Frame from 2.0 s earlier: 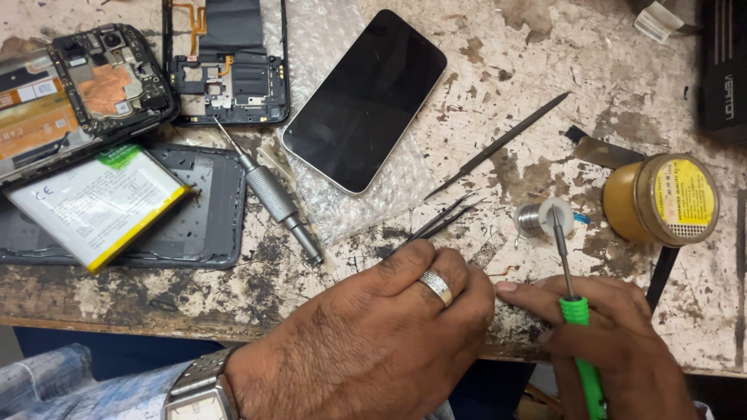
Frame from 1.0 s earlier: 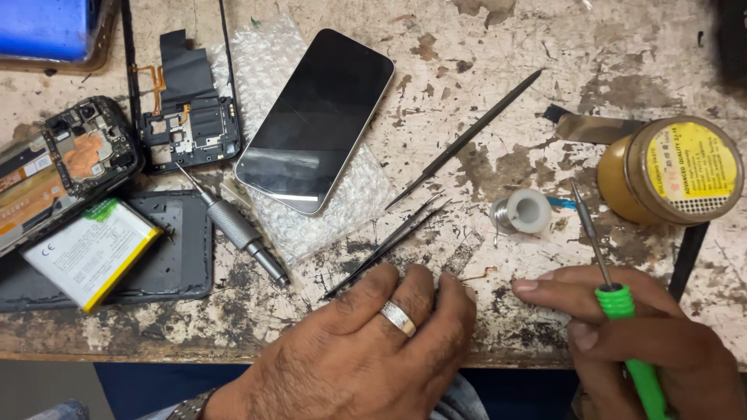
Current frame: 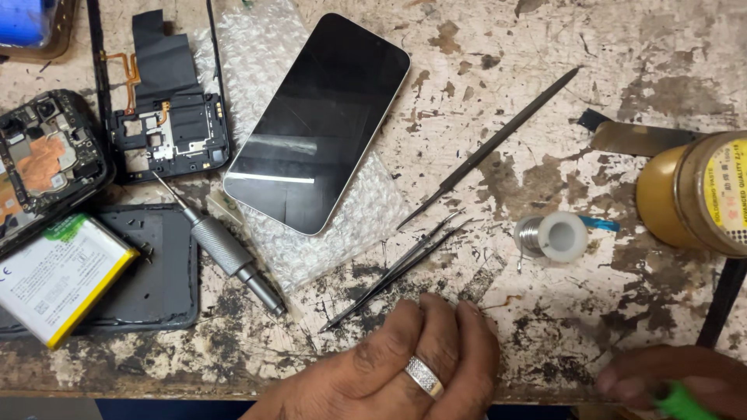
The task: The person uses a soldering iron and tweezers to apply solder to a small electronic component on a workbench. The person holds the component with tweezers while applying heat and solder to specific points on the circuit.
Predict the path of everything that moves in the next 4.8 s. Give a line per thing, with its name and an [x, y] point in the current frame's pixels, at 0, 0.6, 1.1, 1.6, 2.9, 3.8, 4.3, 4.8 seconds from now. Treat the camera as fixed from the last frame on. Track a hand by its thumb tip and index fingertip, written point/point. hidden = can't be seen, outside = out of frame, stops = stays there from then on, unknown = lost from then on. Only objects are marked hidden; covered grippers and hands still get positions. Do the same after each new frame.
green-handled soldering iron: [677, 400] [633, 410] [632, 408] [631, 404] [632, 407] [625, 407] stops
left hand: [435, 375]/[450, 321] [408, 322]/[411, 302] [421, 334]/[406, 306] [457, 372]/[450, 305] [457, 368]/[446, 305] [452, 367]/[453, 310] [449, 365]/[455, 313] [444, 363]/[456, 313]
right hand: [637, 378]/[621, 380] [626, 389]/[613, 393] [623, 389]/[611, 391] [626, 392]/[614, 390] [626, 398]/[611, 387] [625, 400]/[609, 383] [629, 402]/[612, 383] [629, 406]/[609, 383]

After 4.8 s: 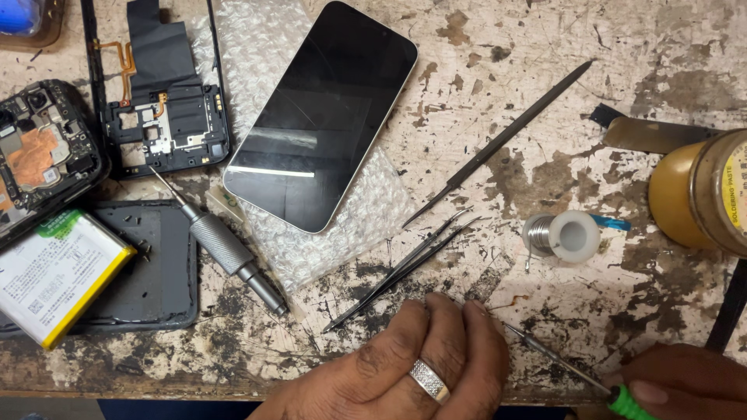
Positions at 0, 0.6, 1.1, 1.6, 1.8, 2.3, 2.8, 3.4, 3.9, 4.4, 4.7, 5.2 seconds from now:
green-handled soldering iron: [624, 402] [639, 398] [644, 391] [650, 376] [668, 382] [567, 332] [531, 310] [517, 305] [529, 300] [533, 320] [552, 306] [547, 310]
left hand: [448, 366]/[461, 316] [453, 376]/[463, 324] [468, 388]/[478, 339] [454, 412]/[473, 354] [448, 419]/[465, 357] outside/[439, 371] outside/[418, 373] outside/[427, 370] outside/[424, 364] [416, 413]/[411, 365] [415, 417]/[420, 362] outside/[440, 369]
right hand: [630, 405]/[610, 382] [630, 380]/[626, 348] [634, 382]/[687, 367] [616, 378]/[650, 345] [607, 390]/[645, 353] [507, 350]/[544, 342] [498, 345]/[524, 319] [493, 344]/[514, 318] [493, 338]/[523, 314] [493, 350]/[521, 330] [502, 341]/[542, 324] [500, 342]/[538, 328]

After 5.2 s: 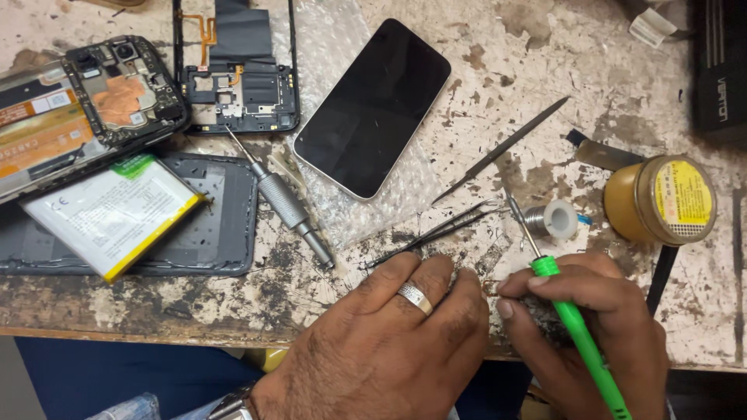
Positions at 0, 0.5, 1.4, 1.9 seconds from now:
green-handled soldering iron: [546, 271] [613, 318] [629, 307] [668, 315]
left hand: [463, 361]/[474, 318] [477, 337]/[489, 300] [503, 327]/[513, 298] unknown
right hand: [506, 304]/[545, 280] [572, 329]/[580, 313] [595, 317]/[582, 295] [617, 333]/[623, 313]

